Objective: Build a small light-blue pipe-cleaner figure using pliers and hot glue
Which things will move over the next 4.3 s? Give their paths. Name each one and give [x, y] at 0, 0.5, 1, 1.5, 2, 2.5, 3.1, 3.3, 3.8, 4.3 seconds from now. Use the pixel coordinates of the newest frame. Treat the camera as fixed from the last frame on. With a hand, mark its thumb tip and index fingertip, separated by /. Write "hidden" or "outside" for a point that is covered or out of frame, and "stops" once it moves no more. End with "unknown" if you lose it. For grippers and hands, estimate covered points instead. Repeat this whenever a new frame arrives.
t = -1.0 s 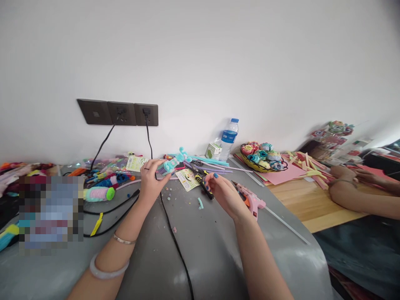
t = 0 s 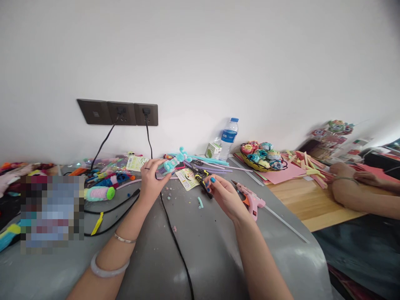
light-blue pipe-cleaner figure: [175, 162] [175, 161] [175, 162] [165, 156] [171, 159] [180, 164] [185, 167] [183, 165] stops
left hand: [168, 171]/[167, 162] [168, 171]/[167, 162] [168, 170]/[167, 162] [162, 167]/[158, 160] [167, 169]/[164, 161] [172, 172]/[171, 164] [174, 174]/[175, 166] [173, 173]/[173, 164] stops
right hand: [209, 177]/[208, 187] [201, 183]/[201, 194] [196, 196]/[196, 200] [215, 221]/[224, 236] [211, 196]/[216, 206] [204, 177]/[202, 183] [202, 165]/[202, 170] [204, 167]/[205, 172] [210, 169]/[211, 176] [203, 175]/[205, 176]

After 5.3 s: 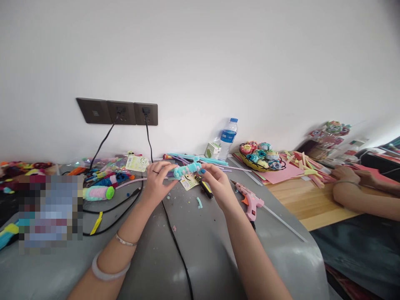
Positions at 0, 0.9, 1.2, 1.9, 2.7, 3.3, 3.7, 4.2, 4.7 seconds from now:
light-blue pipe-cleaner figure: [188, 169] [189, 170] [190, 171] [190, 171] [170, 159] stops
pink hot glue gun: [251, 199] [251, 199] [251, 199] [251, 199] [251, 199] [256, 198] [261, 193] [256, 193] [255, 193]
left hand: [175, 176]/[177, 167] [177, 177]/[179, 168] [177, 177]/[179, 168] [178, 177]/[179, 168] [168, 170]/[162, 164] [165, 169]/[164, 161] [161, 168]/[159, 158] [163, 169]/[161, 160] [164, 169]/[162, 160]
right hand: [201, 169]/[198, 168] [202, 171]/[201, 170] [201, 171]/[201, 170] [202, 170]/[201, 169] [256, 206]/[261, 222] [249, 205]/[257, 218] [251, 203]/[252, 207] [249, 203]/[249, 205] [248, 203]/[249, 205]

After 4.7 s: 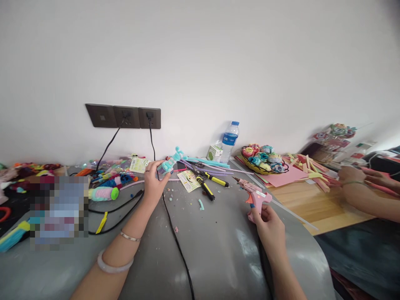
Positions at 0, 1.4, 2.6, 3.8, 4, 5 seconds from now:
light-blue pipe-cleaner figure: [173, 160] [187, 172] [190, 175] stops
pink hot glue gun: [257, 195] [231, 190] [230, 191] [228, 192] stops
left hand: [167, 171]/[165, 163] [174, 177]/[178, 168] [176, 177]/[180, 170] stops
right hand: [250, 205]/[251, 208] [229, 199]/[217, 200] [228, 201]/[217, 204] [224, 202]/[215, 206] stops

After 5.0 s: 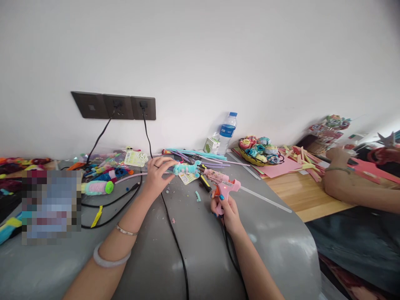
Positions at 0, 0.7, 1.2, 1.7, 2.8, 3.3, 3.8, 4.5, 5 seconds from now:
light-blue pipe-cleaner figure: [186, 168] [186, 168] [185, 167] [181, 160] [168, 154] [169, 154] [172, 155] [184, 163] [184, 163]
pink hot glue gun: [224, 183] [223, 183] [221, 182] [255, 179] [248, 190] stops
left hand: [172, 171]/[178, 163] [172, 170]/[177, 163] [172, 169]/[176, 162] [170, 168]/[171, 159] [165, 164]/[161, 157] [167, 164]/[163, 157] [168, 165]/[165, 157] [172, 169]/[174, 161] [172, 169]/[174, 161]
right hand: [220, 194]/[212, 198] [218, 194]/[212, 199] [215, 193]/[211, 196] [248, 187]/[235, 187] [182, 187]/[176, 186] [172, 187]/[168, 188] [189, 176]/[187, 177] [200, 159]/[196, 159] [201, 159]/[197, 156]

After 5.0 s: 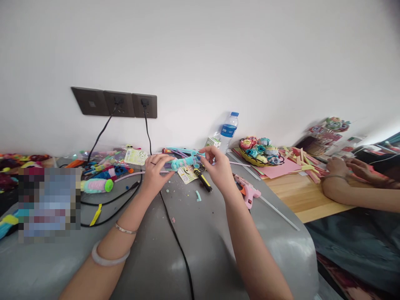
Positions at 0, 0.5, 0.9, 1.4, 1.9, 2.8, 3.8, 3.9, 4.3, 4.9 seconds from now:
light-blue pipe-cleaner figure: [184, 162] [184, 162] [184, 162] [184, 161] [183, 159] [173, 154] [173, 153] [175, 154] [182, 158] [186, 165]
left hand: [173, 168]/[175, 160] [172, 168]/[174, 160] [173, 168]/[175, 160] [172, 167]/[174, 160] [171, 166]/[172, 159] [168, 164]/[166, 156] [167, 164]/[166, 156] [168, 164]/[166, 156] [170, 166]/[171, 158] [174, 169]/[177, 161]
right hand: [202, 158]/[198, 155] [203, 160]/[195, 162] [204, 160]/[195, 161] [204, 160]/[196, 160] [210, 157]/[204, 155] [177, 183]/[171, 182] [178, 175]/[180, 173] [184, 174]/[183, 171] [208, 162]/[208, 161] [201, 159]/[197, 161]

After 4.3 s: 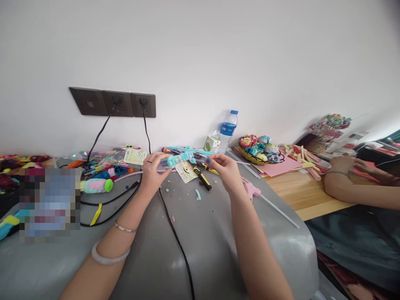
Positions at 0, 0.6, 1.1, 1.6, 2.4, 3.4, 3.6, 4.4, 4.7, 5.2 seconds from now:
light-blue pipe-cleaner figure: [181, 157] [186, 164] [186, 164] [186, 163] [185, 164] [152, 149] [153, 149] [167, 153] [178, 160] [182, 180]
left hand: [169, 165]/[171, 157] [173, 169]/[176, 161] [173, 168]/[176, 160] [173, 168]/[176, 160] [173, 168]/[175, 160] [154, 159]/[144, 155] [154, 159]/[144, 155] [164, 162]/[160, 155] [172, 170]/[169, 164] [180, 184]/[172, 181]
right hand: [207, 161]/[207, 160] [200, 158]/[196, 160] [205, 158]/[199, 159] [205, 158]/[198, 160] [204, 159]/[197, 161] [183, 189]/[189, 193] [188, 186]/[190, 194] [191, 185]/[192, 187] [199, 181]/[199, 183] [199, 180]/[198, 183]

